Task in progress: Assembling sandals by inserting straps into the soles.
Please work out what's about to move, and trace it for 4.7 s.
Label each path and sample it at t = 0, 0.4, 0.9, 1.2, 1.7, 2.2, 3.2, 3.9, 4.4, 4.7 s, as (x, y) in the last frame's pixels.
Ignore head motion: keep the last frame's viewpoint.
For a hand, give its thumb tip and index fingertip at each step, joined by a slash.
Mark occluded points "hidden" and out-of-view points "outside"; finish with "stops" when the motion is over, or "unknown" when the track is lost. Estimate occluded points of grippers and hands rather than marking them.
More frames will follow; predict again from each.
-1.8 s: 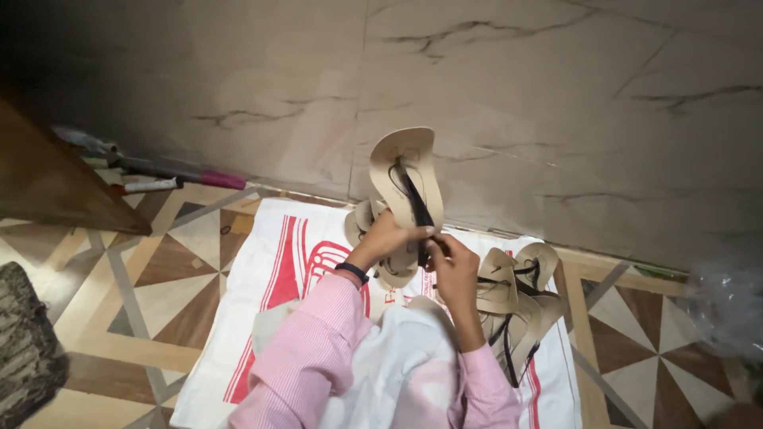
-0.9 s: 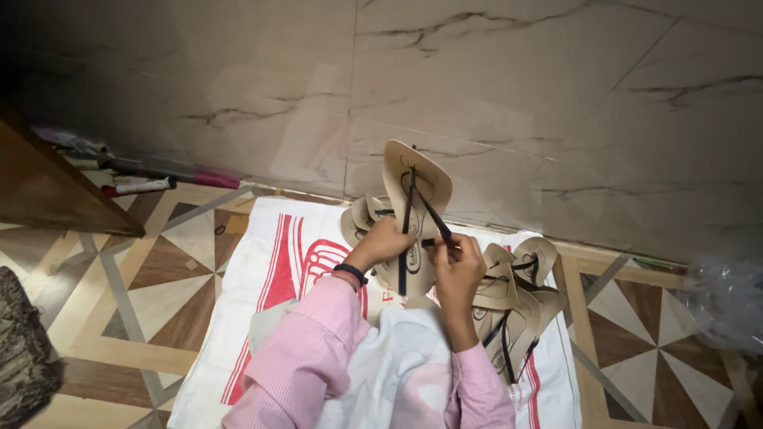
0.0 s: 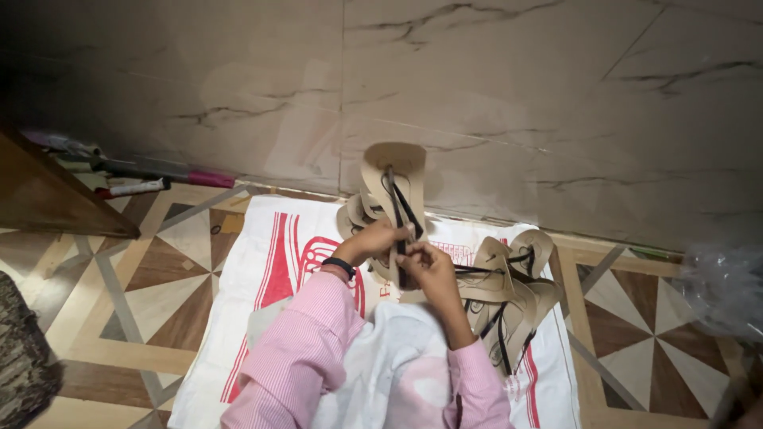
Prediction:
beige sandal with black strap: (399, 214) (405, 214) (416, 222) (416, 218) (420, 226) (412, 199) (360, 203) stops
beige sandal with black strap: (483, 278) (483, 278) (483, 278) (483, 278) (483, 278) (483, 278) (459, 276) (392, 222) (373, 196) (383, 204)
left hand: (410, 226)/(407, 243) (406, 256)/(403, 255) (408, 266)/(417, 256) (409, 264)/(407, 262) (413, 262)/(414, 259) (407, 242)/(412, 234) (399, 258)/(393, 246) (394, 218)/(387, 219) (396, 220)/(397, 210) (396, 229)/(393, 234)
right hand: (401, 259)/(404, 255) (423, 254)/(429, 251) (428, 246)/(438, 249) (419, 249)/(431, 256) (411, 254)/(415, 257) (435, 239)/(437, 228) (490, 278)/(497, 277) (437, 194)/(461, 184) (419, 226)/(421, 225) (435, 221)/(436, 218)

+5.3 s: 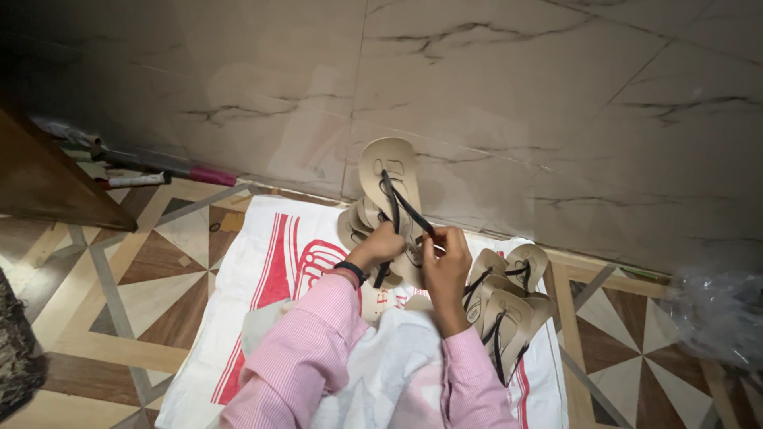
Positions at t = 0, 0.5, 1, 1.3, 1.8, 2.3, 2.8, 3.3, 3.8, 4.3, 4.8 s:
beige sandal with black strap: (396, 205) (410, 207) (416, 214) (390, 194) (401, 197) (407, 210) (418, 209) (423, 212) (410, 196) (390, 222) (375, 211)
beige sandal with black strap: (505, 329) (505, 329) (505, 329) (505, 329) (505, 329) (505, 329) (505, 329) (505, 329) (505, 329) (505, 329) (478, 307)
left hand: (402, 244)/(399, 246) (400, 236)/(400, 224) (401, 240)/(394, 233) (409, 224)/(409, 235) (406, 199)/(419, 224) (398, 248)/(400, 245) (417, 254)/(413, 251) (414, 262)/(417, 241) (419, 233)/(413, 223) (404, 250)/(398, 233) (405, 257)/(401, 243)
right hand: (429, 236)/(436, 236) (434, 236)/(440, 235) (422, 242)/(433, 240) (426, 236)/(433, 241) (423, 239)/(423, 243) (429, 246)/(427, 239) (434, 239)/(439, 243) (413, 250)/(417, 247) (446, 234)/(449, 226) (494, 347)/(526, 363) (488, 306)/(485, 304)

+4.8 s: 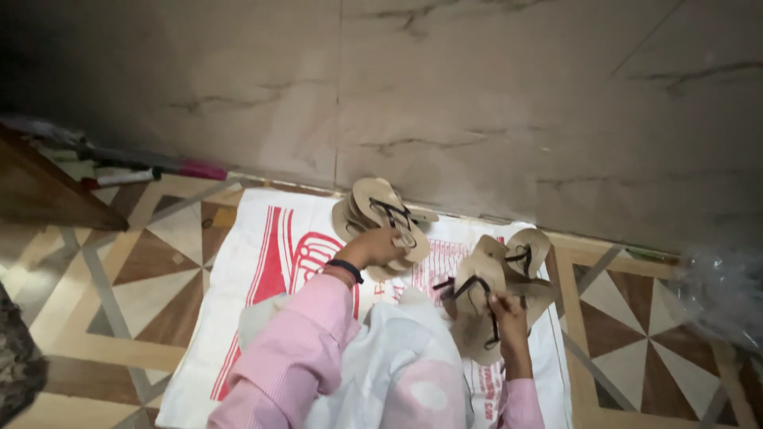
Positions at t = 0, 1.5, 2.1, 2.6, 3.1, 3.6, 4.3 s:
beige sandal with black strap: (479, 305) (386, 231) (407, 230) (409, 230) (414, 231) (417, 228) (411, 230)
left hand: (404, 251)/(400, 236) (399, 231)/(398, 218) (405, 247)/(404, 245) (399, 244)/(404, 237) (404, 237)/(416, 225) (405, 243)/(411, 232) (400, 240)/(401, 237)
right hand: (491, 296)/(488, 294) (443, 240)/(438, 249) (442, 246)/(452, 245) (431, 248)/(440, 251) (431, 249)/(440, 249) (435, 246)/(448, 247) (423, 250)/(437, 254)

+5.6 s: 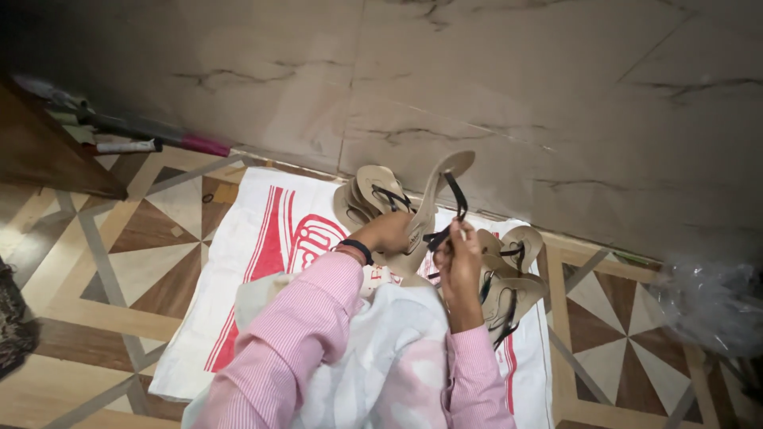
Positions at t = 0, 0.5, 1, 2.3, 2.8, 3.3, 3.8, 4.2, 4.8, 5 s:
beige sandal with black strap: (427, 212) (437, 206) (442, 211) (451, 183) (398, 217) (380, 200) stops
beige sandal with black strap: (511, 306) (511, 306) (511, 306) (511, 306) (511, 306) (501, 310) (485, 240) (417, 191) (415, 207) (422, 204)
left hand: (406, 248)/(412, 234) (406, 239)/(414, 222) (420, 253)/(427, 238) (434, 238)/(443, 204) (405, 240)/(399, 237) (411, 244)/(406, 235) (420, 237)/(408, 225) (412, 207)/(407, 189) (401, 229)/(400, 212) (404, 237)/(409, 225)
right hand: (464, 223)/(459, 225) (432, 232)/(432, 224) (448, 224)/(450, 225) (455, 231)/(459, 223) (447, 255)/(457, 251) (485, 336)/(490, 343) (475, 270)/(479, 258) (433, 226)/(442, 222) (443, 226)/(444, 226) (445, 227)/(449, 228)

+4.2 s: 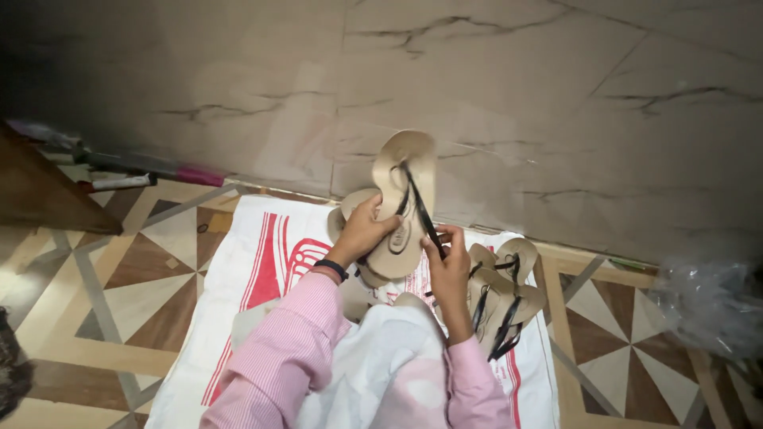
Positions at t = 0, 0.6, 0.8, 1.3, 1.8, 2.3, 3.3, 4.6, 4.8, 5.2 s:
beige sandal with black strap: (402, 205) (406, 219) (411, 216) (414, 215) (413, 219) (414, 221) (434, 234) (440, 224) (444, 227) (446, 225)
left hand: (405, 220)/(401, 203) (397, 242)/(396, 226) (400, 250)/(405, 238) (399, 252)/(400, 249) (396, 250)/(400, 239) (408, 263)/(406, 256) (418, 271)/(426, 255) (423, 266)/(434, 233) (426, 261)/(441, 223) (415, 255)/(443, 219)
right hand: (427, 237)/(436, 233) (437, 237)/(438, 238) (439, 238)/(443, 239) (438, 238)/(444, 242) (439, 243)/(449, 247) (423, 244)/(432, 252) (461, 243)/(467, 247) (431, 245)/(442, 249) (443, 246)/(452, 239) (444, 244)/(445, 238)

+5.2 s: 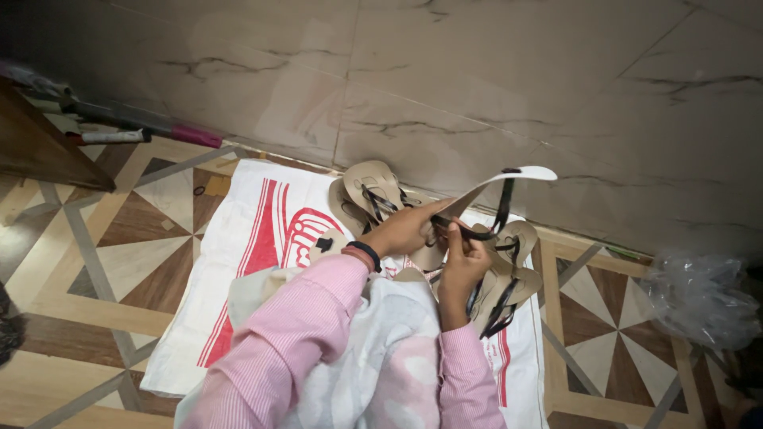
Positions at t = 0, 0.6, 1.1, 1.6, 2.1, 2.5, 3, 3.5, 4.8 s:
beige sandal with black strap: (460, 206) (459, 200) (449, 199) (428, 238) (428, 238) (428, 238) (428, 238) hidden hidden
beige sandal with black strap: (492, 286) (492, 286) (492, 286) (492, 286) (492, 286) (488, 291) (504, 252) (478, 273) (452, 278)
left hand: (422, 234)/(454, 199) (425, 234)/(444, 195) (440, 229)/(443, 188) (402, 265)/(400, 255) (400, 264)/(399, 257) (402, 261)/(396, 259) (413, 250)/(396, 253) (432, 234)/(431, 209) (426, 221)/(433, 219)
right hand: (454, 225)/(454, 218) (453, 220)/(448, 223) (456, 224)/(461, 213) (467, 309)/(499, 321) (468, 326)/(466, 330) (451, 325)/(448, 329) (459, 276)/(461, 268) (425, 283)/(421, 269) (437, 259)/(444, 252)

